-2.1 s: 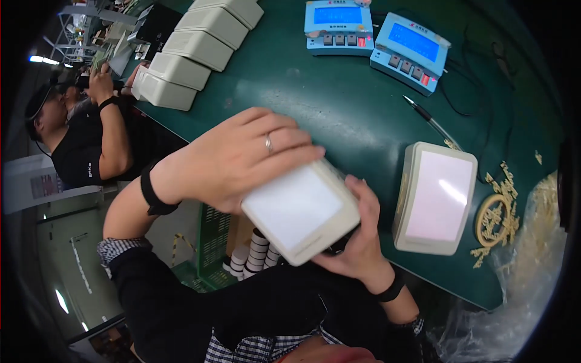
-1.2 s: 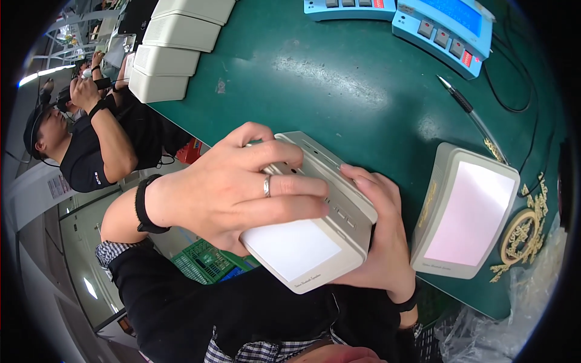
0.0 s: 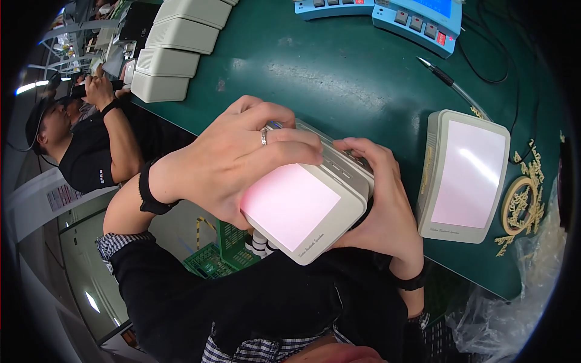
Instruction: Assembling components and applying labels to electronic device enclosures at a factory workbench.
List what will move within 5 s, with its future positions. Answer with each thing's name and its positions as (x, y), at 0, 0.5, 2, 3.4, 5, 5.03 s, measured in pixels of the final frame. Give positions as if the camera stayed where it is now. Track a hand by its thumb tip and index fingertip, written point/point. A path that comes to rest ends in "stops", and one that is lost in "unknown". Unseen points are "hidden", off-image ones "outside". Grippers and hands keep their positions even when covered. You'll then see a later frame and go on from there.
cream speaker with light panel: (301, 201) (260, 72) (292, 42) stops
cream speaker with light panel: (351, 165) (309, 181) (288, 128) stops
cream speaker with light panel: (465, 177) (465, 177) (451, 178) (469, 179) (466, 170) (467, 171)
cream speaker with light panel: (160, 86) (160, 86) (160, 86) (160, 86) (166, 115) (165, 116)
cream speaker with light panel: (168, 63) (168, 63) (168, 63) (168, 63) (193, 100) (192, 99)
left hand: (267, 208)/(318, 156) (240, 122)/(258, 8) (380, 247)/(385, 170) (205, 88)/(147, 75) (215, 116)/(162, 135) (215, 114)/(164, 133)
right hand: (322, 241)/(346, 142) (322, 227)/(361, 123) (421, 197)/(502, 156) (479, 249)/(464, 164) (485, 219)/(469, 163) (486, 222)/(472, 165)

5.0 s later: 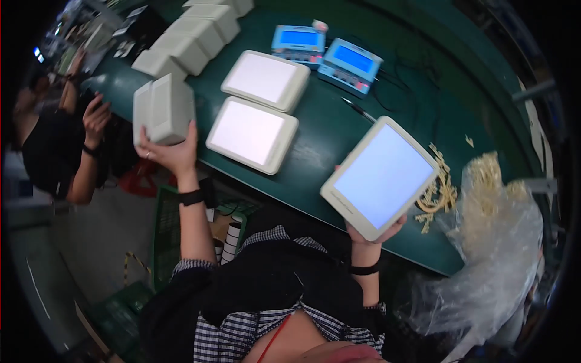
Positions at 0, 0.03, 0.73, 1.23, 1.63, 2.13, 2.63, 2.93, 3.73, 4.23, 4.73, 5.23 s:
cream speaker with light panel: (380, 178) (381, 178) (449, 217) (429, 218) (439, 203) (426, 212) (502, 117) (477, 72) (472, 92) stops
cream speaker with light panel: (150, 113) (148, 113) (284, 128) (345, 162) (350, 174) (355, 162) (341, 159) (337, 168) (341, 165) (348, 164) (354, 163) (354, 163)
cream speaker with light panel: (175, 108) (175, 107) (309, 187) (371, 192) (381, 196) (381, 195) (352, 202) (350, 209) (347, 205) stops
gold script logo label: hidden hidden hidden hidden hidden hidden hidden hidden (437, 155) (464, 158) (375, 168) (360, 164)
left hand: (189, 126)/(144, 127) (189, 124)/(145, 126) (280, 223)/(233, 161) (348, 224)/(333, 188) (350, 246)/(327, 189) (361, 233)/(324, 181) (316, 224)/(317, 168) (321, 222)/(315, 174) (318, 219)/(315, 162) (319, 216)/(325, 157) (348, 181)/(356, 157) (323, 157)/(329, 139)
right hand: (402, 208)/(385, 177) (404, 208)/(387, 178) (456, 251)/(448, 189) (443, 246)/(430, 198) (450, 222)/(430, 178) (431, 231)/(414, 196) (513, 135)/(500, 115) (483, 67)/(474, 69) (441, 166)/(442, 151) (465, 165)/(468, 158) (380, 174)/(377, 159) (376, 171)/(370, 157)

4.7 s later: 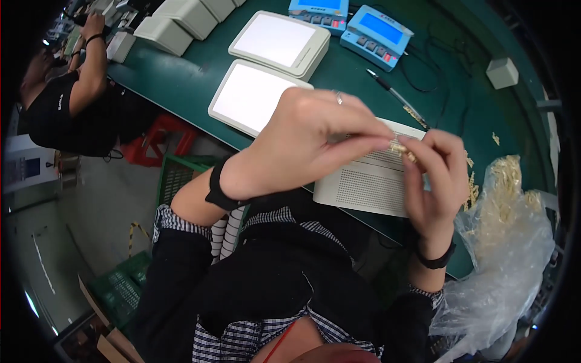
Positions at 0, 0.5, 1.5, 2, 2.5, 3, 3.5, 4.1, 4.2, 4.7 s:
cream speaker with light panel: (386, 145) (386, 145) (366, 139) (366, 138) (377, 140) (377, 141) (374, 137) stops
gold script logo label: (401, 150) (382, 142) (373, 139) (375, 144) (385, 145) (383, 146) (390, 140) (378, 135) (378, 139) (384, 142)
left hand: (368, 162)/(380, 133) (340, 130)/(348, 108) (349, 136)/(359, 121) (363, 143)/(367, 104) (362, 139)/(365, 106) (369, 141)/(365, 102) (380, 142)/(368, 126) (377, 139)/(367, 118) (371, 139)/(364, 114) (315, 217)/(332, 177)
right hand: (405, 158)/(406, 139) (401, 153)/(396, 135) (397, 152)/(390, 134) (395, 157)/(390, 138) (409, 157)/(418, 118) (387, 140)/(394, 129) (394, 133)/(394, 117) (399, 130)/(403, 110) (397, 130)/(402, 112) (440, 204)/(468, 173)

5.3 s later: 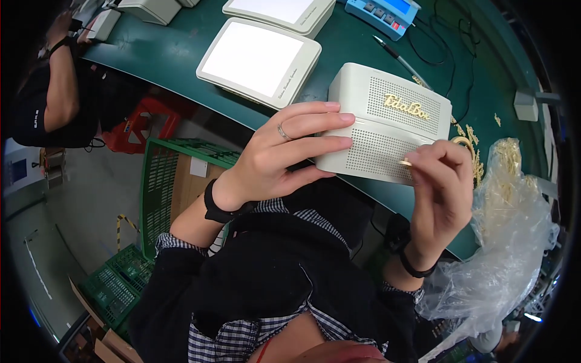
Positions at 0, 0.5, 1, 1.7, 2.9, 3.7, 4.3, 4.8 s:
cream speaker with light panel: (392, 102) (392, 102) (392, 102) (392, 102) (392, 92) (401, 97) (408, 110) (416, 121)
cream speaker with light panel: (377, 152) (379, 154) (377, 156) (374, 157) (379, 148) (386, 138) (386, 149) (358, 221)
gold script logo label: (406, 106) (406, 106) (406, 106) (406, 106) (404, 97) (411, 102) (415, 112) (422, 110)
gold script logo label: (408, 163) (425, 173) (405, 169) (394, 161) (382, 155) (391, 147) (388, 157) hidden
left hand: (330, 171)/(345, 142) (329, 170)/(343, 144) (330, 172)/(351, 143) (346, 176)/(357, 138) (363, 149)/(339, 104) (378, 142)/(354, 104) (364, 165)/(367, 123) (329, 199)/(323, 225)
right hand: (415, 166)/(426, 144) (422, 177)/(444, 162) (396, 175)/(423, 153) (397, 170)/(410, 151) (400, 148)/(440, 106) (415, 146)/(437, 109) (429, 157)/(446, 121) (416, 217)/(378, 203)

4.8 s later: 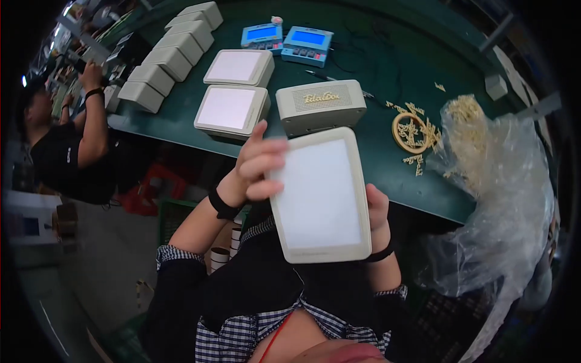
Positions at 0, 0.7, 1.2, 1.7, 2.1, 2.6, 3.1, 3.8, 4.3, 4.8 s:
cream speaker with light panel: (231, 111) (231, 111) (231, 111) (231, 111) (231, 111) (231, 111) (231, 111) (231, 111) (231, 111) (205, 130)
cream speaker with light panel: (320, 105) (325, 106) (318, 109) (313, 136) (303, 125) (306, 116) (305, 114) (303, 118) (296, 119) (296, 119)
cream speaker with light panel: (320, 195) (395, 180) (403, 179) (407, 180) (397, 171) (375, 148) (370, 146) (374, 148) (374, 149) (350, 111)
left hand: (289, 179)/(282, 191) (318, 122)/(318, 81) (302, 103)/(299, 96) (279, 131)/(289, 126) (313, 152)/(315, 107) (310, 141)/(322, 100) (315, 141)/(321, 96) (322, 143)/(322, 100) (283, 130)/(256, 85) (225, 140)/(193, 120)
right hand: (374, 182)/(333, 179) (430, 197)/(413, 171) (433, 195)/(421, 170) (436, 199)/(425, 174) (424, 186)/(405, 166) (407, 146)/(399, 129) (400, 154)/(397, 138) (409, 160)/(409, 144) (408, 160)/(409, 145) (413, 160)/(424, 143)

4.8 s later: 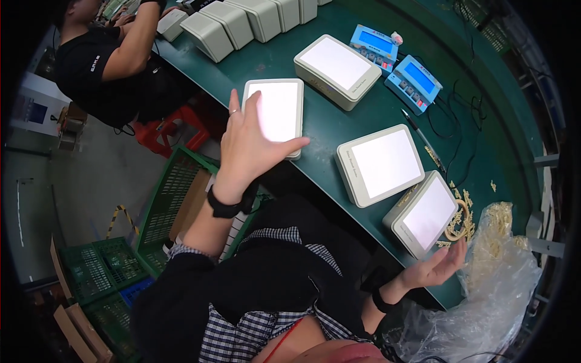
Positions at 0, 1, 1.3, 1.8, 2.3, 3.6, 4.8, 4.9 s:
cream speaker with light panel: (337, 70) (337, 70) (334, 71) (314, 96) (319, 94) (318, 106) stops
cream speaker with light panel: (273, 116) (412, 214) (438, 227) (438, 222) (429, 223) (420, 232) (446, 250) (447, 253)
left hand: (289, 137)/(260, 95) (376, 153)/(369, 81) (340, 107)/(356, 77) (297, 129)/(302, 85) (313, 124)/(314, 67) (298, 135)/(311, 80) (303, 133)/(313, 78) (307, 130)/(310, 75)
right hand: (448, 250)/(463, 239) (418, 262)/(414, 205) (448, 266)/(438, 223) (448, 267)/(439, 208) (425, 272)/(427, 220) (404, 285)/(405, 235) (467, 258)/(459, 209) (468, 260)/(460, 212)

